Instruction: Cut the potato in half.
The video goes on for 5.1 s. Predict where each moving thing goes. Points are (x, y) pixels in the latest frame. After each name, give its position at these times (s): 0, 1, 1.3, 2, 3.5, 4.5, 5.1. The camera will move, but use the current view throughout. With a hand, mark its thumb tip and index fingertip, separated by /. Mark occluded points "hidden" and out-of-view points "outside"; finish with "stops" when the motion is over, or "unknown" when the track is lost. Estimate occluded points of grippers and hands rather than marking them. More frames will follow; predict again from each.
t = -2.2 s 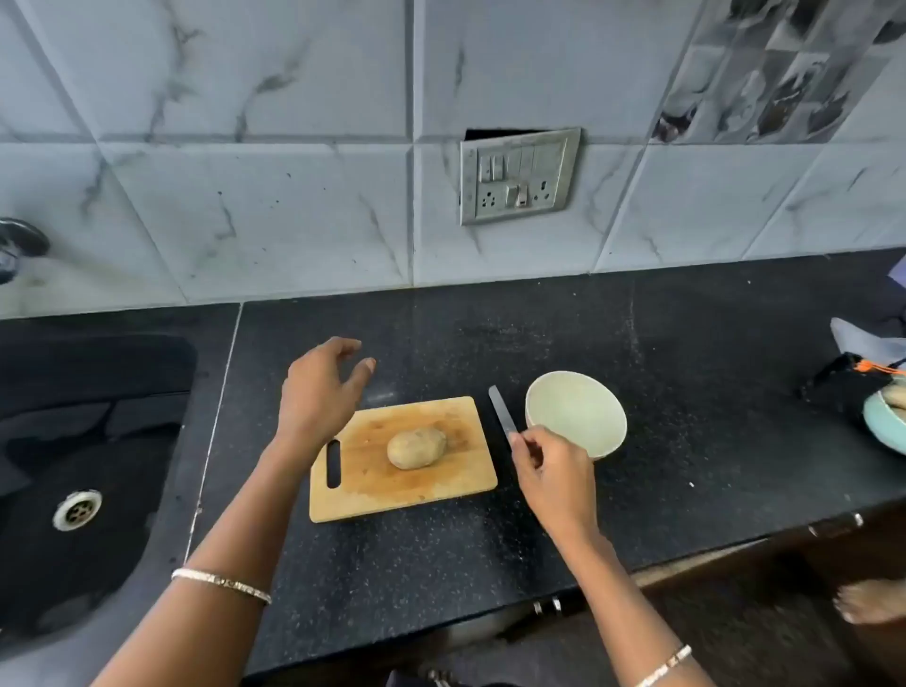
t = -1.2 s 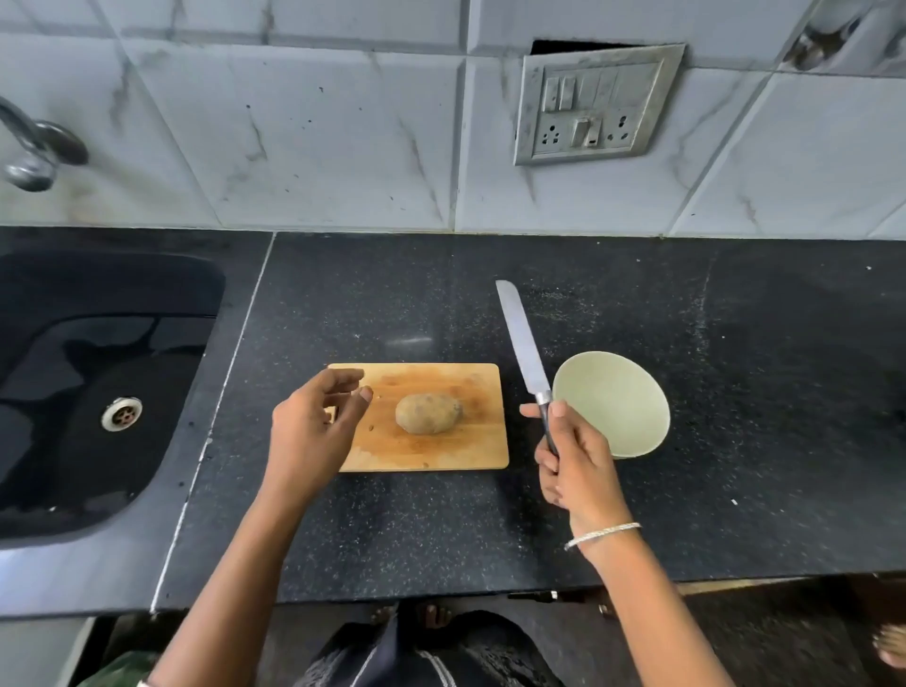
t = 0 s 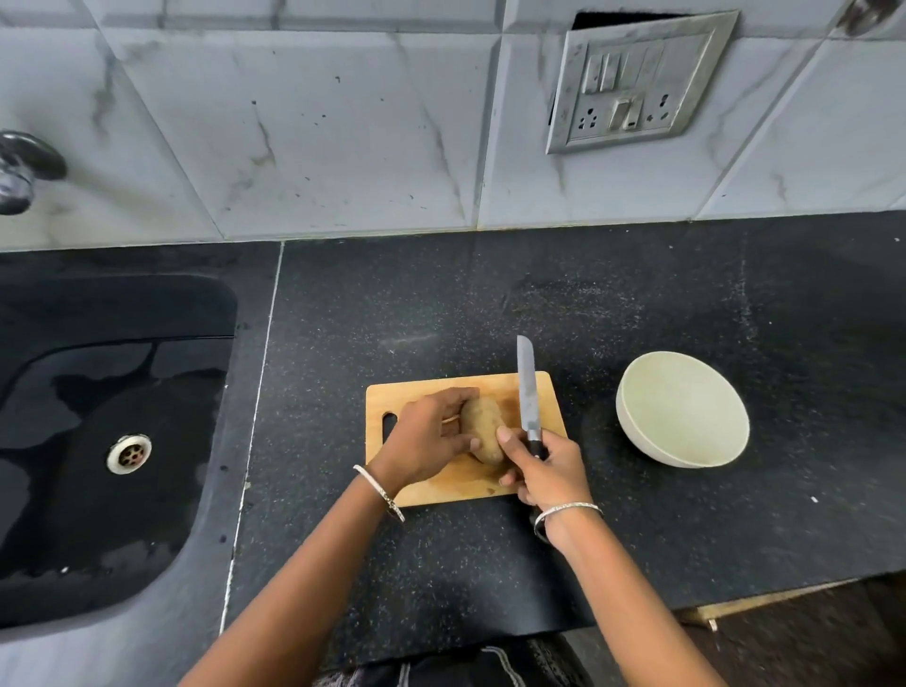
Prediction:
kitchen knife with black handle: (529, 408) (501, 437) (497, 437) (493, 428) (478, 428) (486, 451) (539, 492)
brown potato: (484, 428) (473, 422) (472, 420) (473, 421) (473, 420) (472, 421) (457, 417)
left hand: (476, 446)/(475, 394) (491, 453)/(472, 392) (489, 451)/(470, 391) (484, 450)/(467, 392) (474, 454)/(463, 405) (467, 452)/(457, 410) (484, 454)/(450, 393)
right hand: (498, 430)/(505, 442) (511, 475)/(510, 482) (500, 469)/(508, 485) (493, 455)/(500, 473) (487, 452)/(495, 455) (488, 472)/(499, 478) (549, 516)/(582, 557)

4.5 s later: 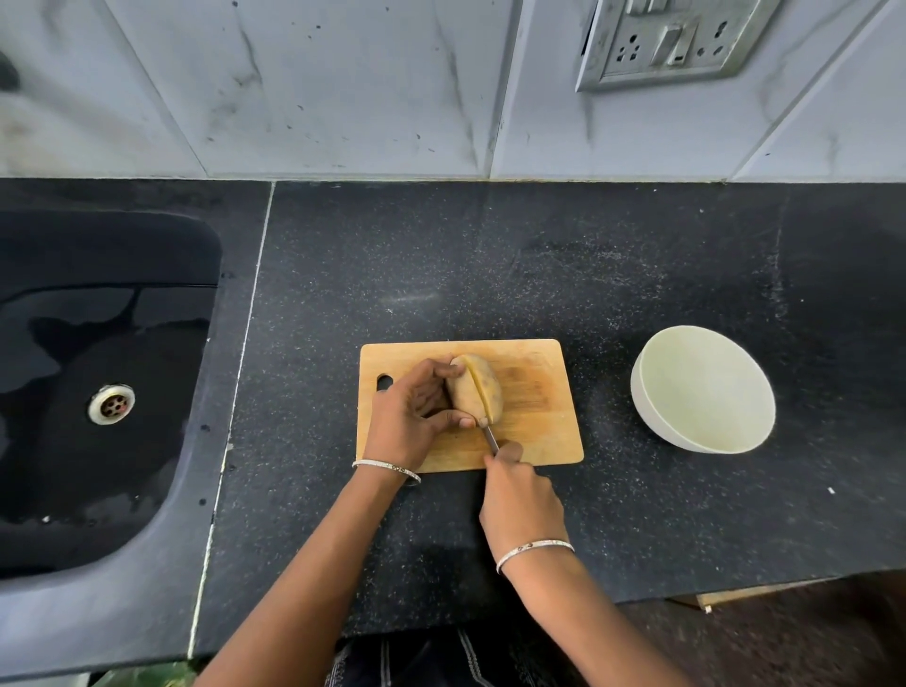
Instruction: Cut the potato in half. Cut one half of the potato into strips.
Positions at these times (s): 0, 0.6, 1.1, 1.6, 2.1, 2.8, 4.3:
kitchen knife with black handle: (487, 424) (545, 474) (516, 348) (572, 322) (538, 360) (490, 411) (505, 477)
brown potato: (474, 391) (458, 387) (451, 392) (458, 396) (457, 402) (458, 406) (461, 410)
potato half: hidden (509, 375) (494, 375) (550, 372) (528, 383) (532, 390) (532, 390)
left hand: (467, 424)/(458, 379) (486, 428)/(452, 360) (483, 438)/(452, 359) (482, 435)/(455, 351) (471, 434)/(464, 369) (468, 429)/(468, 382) (470, 426)/(485, 389)
right hand: (488, 446)/(499, 453) (554, 501)/(588, 546) (474, 389)/(515, 397) (547, 387)/(574, 373) (538, 393)/(554, 392) (498, 440)/(504, 463) (509, 512)/(517, 532)

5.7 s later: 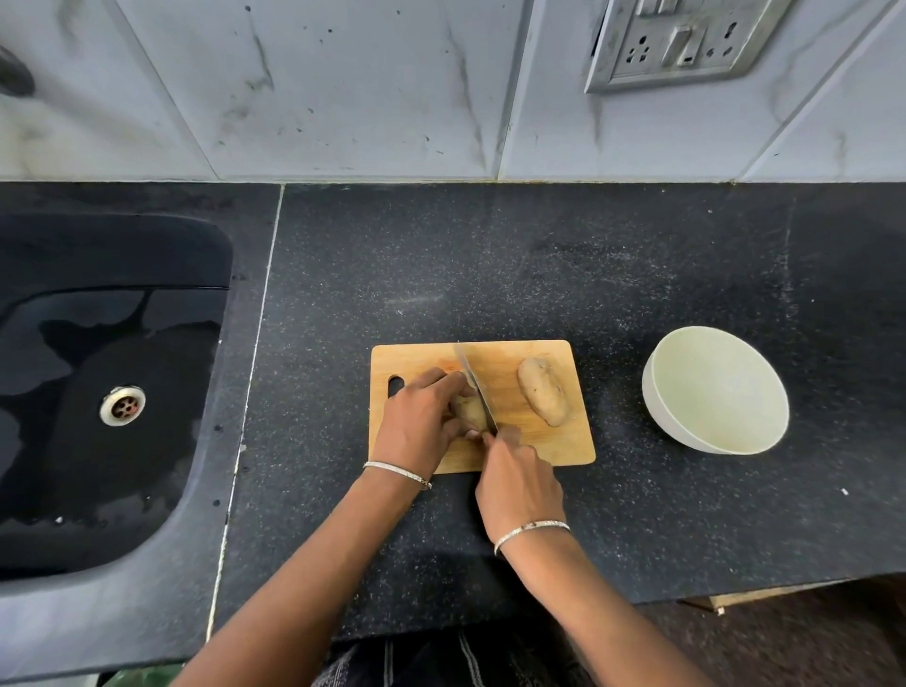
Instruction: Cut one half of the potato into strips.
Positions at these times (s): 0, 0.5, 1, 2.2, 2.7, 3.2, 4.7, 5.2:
kitchen knife with black handle: (484, 404) (514, 477) (496, 432) (493, 447) (530, 480) (492, 430) (483, 437) (491, 446)
right hand: (494, 434)/(500, 436) (522, 506)/(530, 522) (501, 458)/(512, 463) (491, 472)/(504, 478) (533, 508)/(542, 528) (497, 459)/(510, 466) (482, 471)/(496, 473) (498, 478)/(507, 484)

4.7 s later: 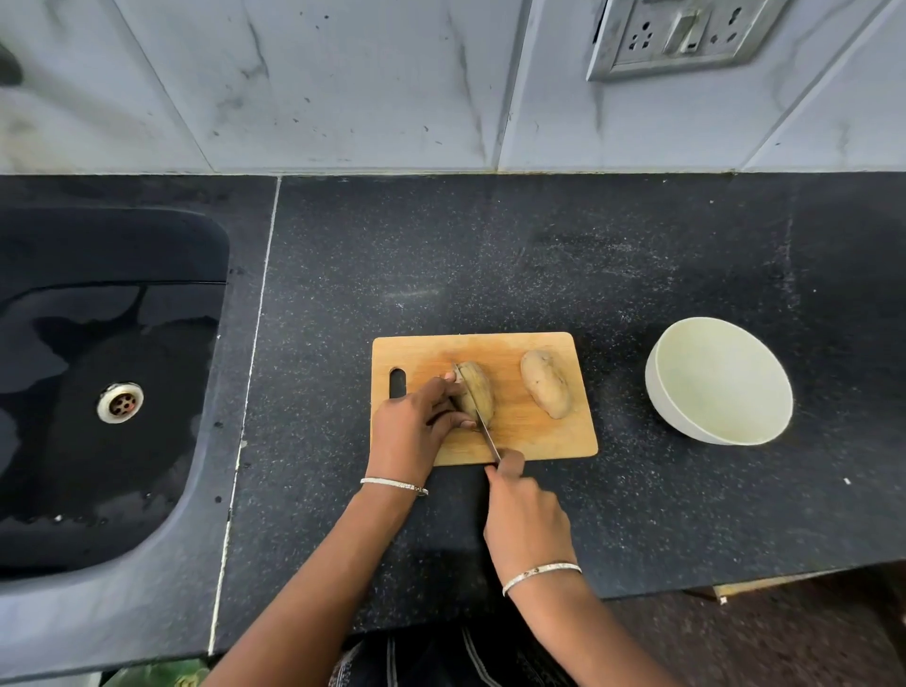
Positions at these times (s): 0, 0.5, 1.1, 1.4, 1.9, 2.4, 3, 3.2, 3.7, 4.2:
kitchen knife with black handle: (486, 429) (494, 438) (482, 426) (468, 403) (472, 418) (490, 455) (574, 459) (560, 479) (545, 430) (533, 420)
left hand: (466, 414)/(455, 384) (473, 416)/(455, 388) (469, 421)/(456, 392) (467, 417)/(456, 394) (461, 417)/(453, 394) (465, 417)/(454, 390) (458, 390)/(505, 375) (461, 393)/(499, 383) (488, 407)/(480, 373) (484, 408)/(484, 384)
right hand: (486, 463)/(500, 465) (502, 471)/(511, 476) (486, 460)/(503, 466) (475, 432)/(489, 435) (481, 445)/(492, 448) (492, 509)/(510, 514) (584, 499)/(597, 540) (570, 513)/(587, 558) (557, 474)/(559, 471) (544, 458)/(540, 435)

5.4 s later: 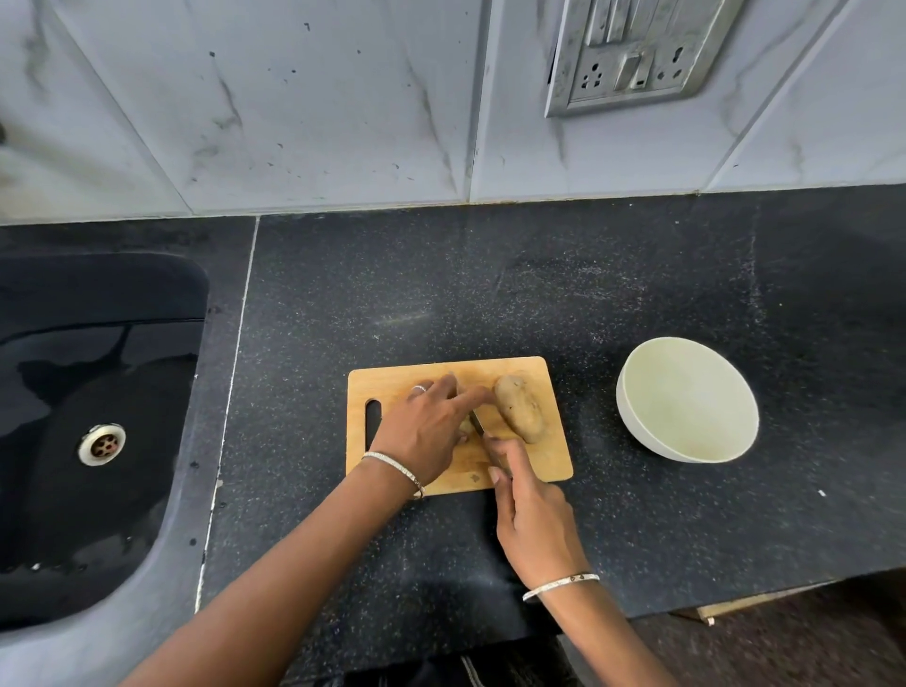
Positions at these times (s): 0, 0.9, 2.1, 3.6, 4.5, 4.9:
left hand: (465, 426)/(491, 394) (468, 429)/(490, 415) (460, 434)/(455, 410) (457, 435)/(447, 416) (467, 421)/(474, 402) (483, 413)/(479, 412)
right hand: (494, 470)/(485, 447) (500, 488)/(493, 464) (507, 489)/(494, 456) (486, 468)/(479, 437) (480, 476)/(476, 451) (480, 483)/(475, 453)

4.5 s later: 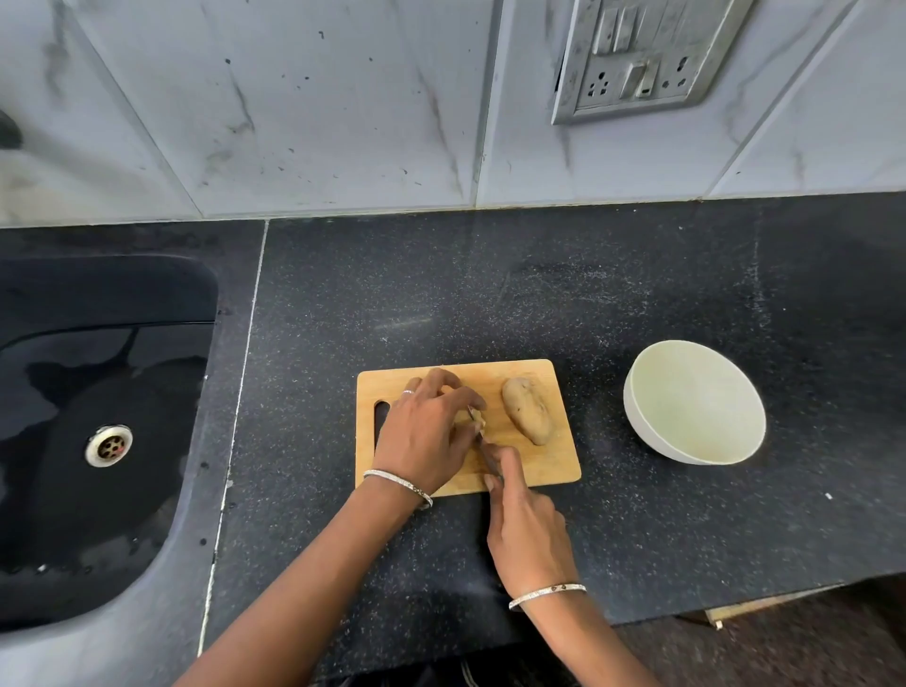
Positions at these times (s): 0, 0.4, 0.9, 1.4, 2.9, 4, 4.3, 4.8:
kitchen knife with black handle: (481, 441) (482, 448) (479, 446) (507, 495) (495, 456) (479, 448) (478, 442) (470, 425)
left hand: (476, 422)/(483, 403) (492, 415)/(488, 414) (483, 417)/(484, 416) (489, 418)/(483, 414) (475, 445)/(447, 399) (461, 442)/(448, 409) (462, 441)/(452, 414) (459, 440)/(452, 420)
right hand: (490, 477)/(485, 452) (490, 484)/(485, 454) (488, 492)/(483, 453) (527, 554)/(518, 505) (495, 499)/(501, 456) (494, 489)/(481, 448) (498, 492)/(482, 439) (488, 465)/(469, 424)

